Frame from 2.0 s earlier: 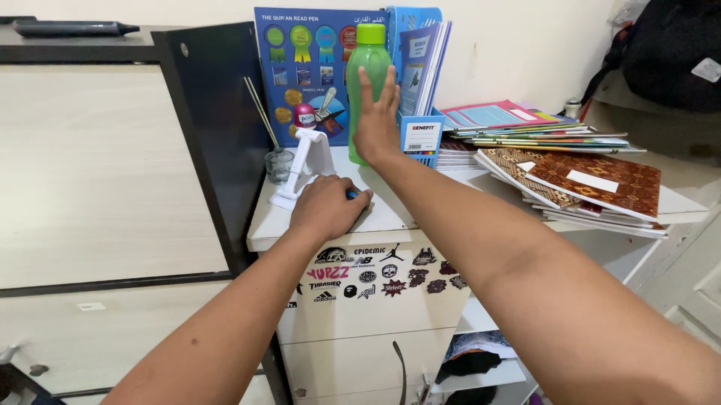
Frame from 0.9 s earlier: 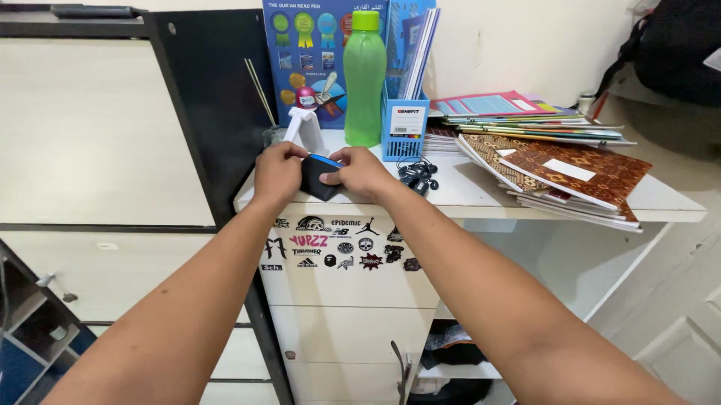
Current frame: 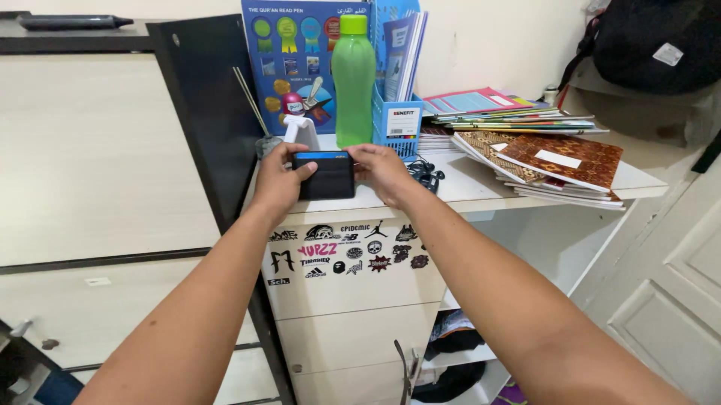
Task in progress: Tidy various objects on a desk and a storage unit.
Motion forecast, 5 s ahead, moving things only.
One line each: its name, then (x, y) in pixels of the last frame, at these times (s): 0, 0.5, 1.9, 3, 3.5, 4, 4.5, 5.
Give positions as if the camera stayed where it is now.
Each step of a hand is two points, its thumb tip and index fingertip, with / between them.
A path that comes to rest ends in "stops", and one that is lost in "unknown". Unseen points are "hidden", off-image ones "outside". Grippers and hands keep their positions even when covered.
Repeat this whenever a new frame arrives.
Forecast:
black card holder wallet: (323, 175) (308, 172) (310, 183) (309, 185) (306, 183) (304, 181) (304, 180) (296, 173)
tan patterned card: hidden (344, 172) (313, 145) (306, 163) (302, 167) (302, 169) (303, 168) (295, 160)
left hand: (316, 168)/(309, 152) (297, 162)/(286, 145) (312, 186)/(296, 153) (285, 153)/(297, 154) (288, 165)/(295, 152) (277, 154)/(293, 153) (278, 156)/(295, 153) (268, 150)/(273, 155)
right hand: (353, 149)/(343, 152) (331, 186)/(329, 170) (318, 146)/(311, 127) (307, 170)/(300, 156) (309, 187)/(314, 164) (305, 188)/(313, 163) (306, 181)/(316, 156) (328, 184)/(325, 169)

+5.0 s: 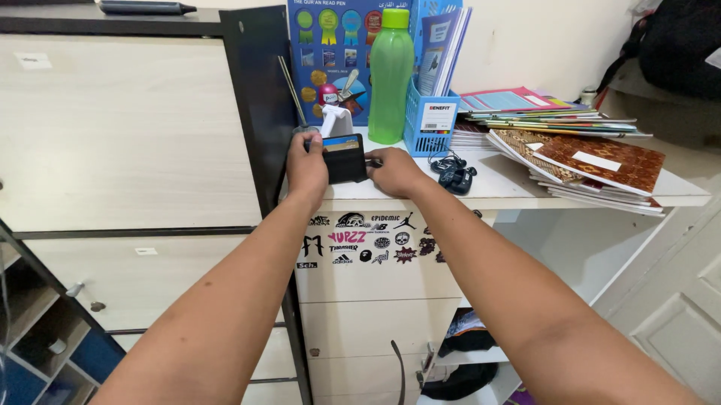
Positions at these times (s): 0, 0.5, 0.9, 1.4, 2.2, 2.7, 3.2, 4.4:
black card holder wallet: (340, 159) (337, 157) (346, 163) (346, 171) (339, 174) (338, 173) (342, 173) (346, 174)
dark gray card: (373, 163) (370, 166) (387, 130) (352, 146) (338, 150) stops
right hand: (368, 172)/(365, 157) (372, 170)/(374, 160) (387, 130)/(394, 120) (349, 147)/(349, 132) (333, 154)/(334, 134) (343, 159)/(332, 133) (338, 160)/(341, 130) (342, 162)/(344, 133)

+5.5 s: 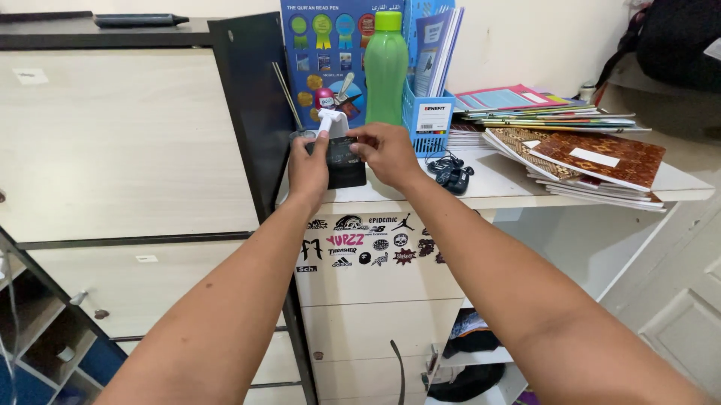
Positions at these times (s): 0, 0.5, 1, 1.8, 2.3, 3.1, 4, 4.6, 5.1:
left hand: (323, 132)/(317, 143) (323, 133)/(317, 143) (324, 132)/(318, 144) (304, 129)/(320, 139) (315, 123)/(321, 139) (316, 132)/(321, 144) (321, 144)/(327, 139) (315, 140)/(327, 137) (329, 148)/(326, 137)
right hand: (352, 149)/(349, 136) (350, 147)/(348, 136) (352, 147)/(351, 135) (361, 138)/(363, 133) (361, 142)/(363, 136) (359, 147)/(356, 142) (338, 154)/(327, 133) (338, 164)/(334, 145) (336, 174)/(337, 152)

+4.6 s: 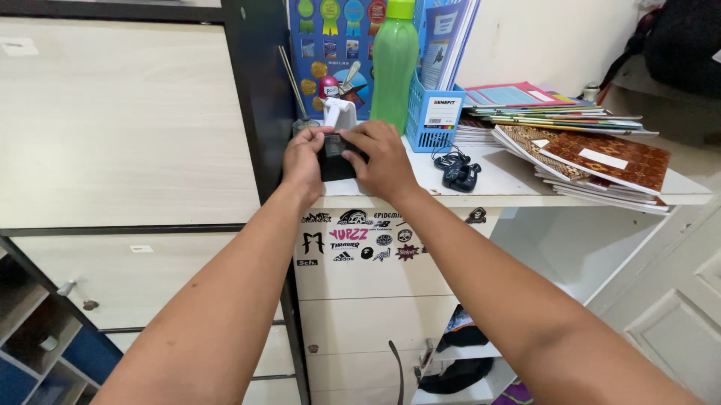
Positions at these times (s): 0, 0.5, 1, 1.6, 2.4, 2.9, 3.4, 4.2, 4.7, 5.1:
black card holder wallet: (336, 164) (337, 157) (343, 156) (361, 149) (386, 158) (380, 167) (373, 170) (382, 170) stops
tan patterned card: hidden hidden hidden (351, 138) (370, 144) hidden hidden hidden hidden (374, 161)
dark gray card: (336, 146) (338, 149) (342, 151) (351, 145) (369, 151) hidden hidden hidden hidden hidden
white folding phone stand: (339, 115) (339, 115) (339, 115) (339, 115) (339, 115) (339, 115) (339, 115) (352, 122) (353, 118) (351, 115)
left hand: (320, 129)/(333, 127) (334, 138)/(332, 126) (337, 146)/(335, 128) (360, 162)/(343, 129) (388, 181)/(368, 134) (358, 151)/(350, 149) (355, 153)/(349, 156) (349, 147)/(345, 145) (337, 136)/(325, 123) (361, 153)/(353, 150)
right hand: (346, 154)/(342, 134) (342, 165)/(344, 143) (347, 163)/(347, 148) (365, 141)/(368, 120) (377, 145)/(381, 126) (374, 149)/(373, 140) (368, 148)/(367, 146) (368, 126)/(368, 127) (376, 122)/(373, 125) (374, 136)/(376, 140)

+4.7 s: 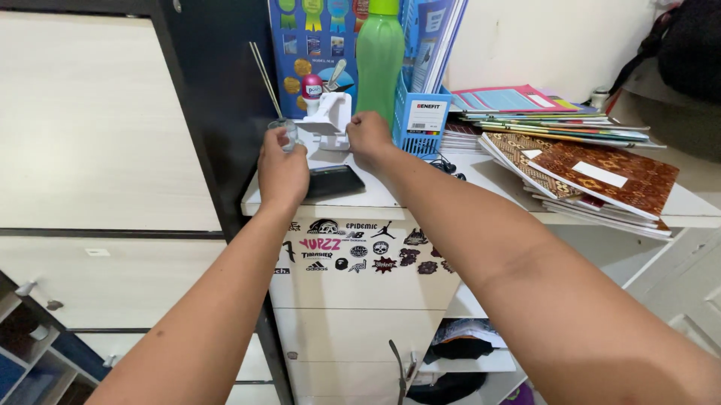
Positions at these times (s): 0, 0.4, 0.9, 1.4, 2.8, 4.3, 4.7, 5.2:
black card holder wallet: (332, 181) (332, 181) (332, 181) (332, 181) (332, 181) (332, 181) (332, 181) (335, 162)
tan patterned card: hidden (339, 168) (339, 168) (339, 168) (339, 168) (339, 168) (339, 168) (334, 150)
white folding phone stand: (327, 121) (328, 117) (339, 122) (339, 118) (340, 109) (339, 101) stops
left hand: (296, 143)/(285, 128) (322, 161)/(316, 156) (329, 167)/(331, 163) (330, 165)/(330, 161) (331, 159)/(322, 161) (332, 161)/(324, 164) (334, 160)/(324, 169) (316, 145)/(307, 152)
right hand: (349, 126)/(347, 129) (350, 140)/(352, 144) (355, 147)/(363, 143) (343, 140)/(358, 134) (332, 146)/(339, 148) (330, 139)/(337, 148) (343, 147)/(336, 147) (347, 161)/(347, 147)

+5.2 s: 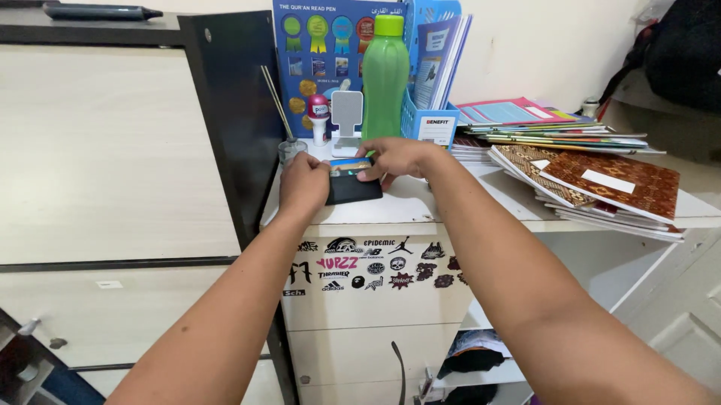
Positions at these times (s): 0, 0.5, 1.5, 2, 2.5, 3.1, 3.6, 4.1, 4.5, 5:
black card holder wallet: (353, 180) (357, 158) (338, 117) (335, 116) (322, 136) (308, 143) (309, 151) (306, 114) (345, 151) (358, 169)
tan patterned card: (350, 168) (354, 147) (332, 116) (334, 116) (317, 147) hidden hidden hidden hidden hidden
dark gray card: (349, 173) (353, 155) hidden hidden hidden hidden hidden hidden hidden hidden
left hand: (328, 163)/(318, 169) (336, 178)/(326, 173) (344, 182)/(334, 190) (345, 184)/(334, 189) (346, 184)/(335, 189) (344, 185)/(334, 186) (343, 185)/(335, 187) (344, 185)/(335, 185) (342, 189)/(332, 179) (343, 189)/(324, 170)
right hand: (359, 177)/(357, 163) (366, 158)/(365, 138) (341, 114)/(334, 91) (340, 116)/(334, 88) (340, 118)/(334, 99) (316, 165)/(323, 144) (317, 166)/(324, 154) (315, 117)/(327, 122) (356, 154)/(358, 145) (347, 116)/(351, 125)

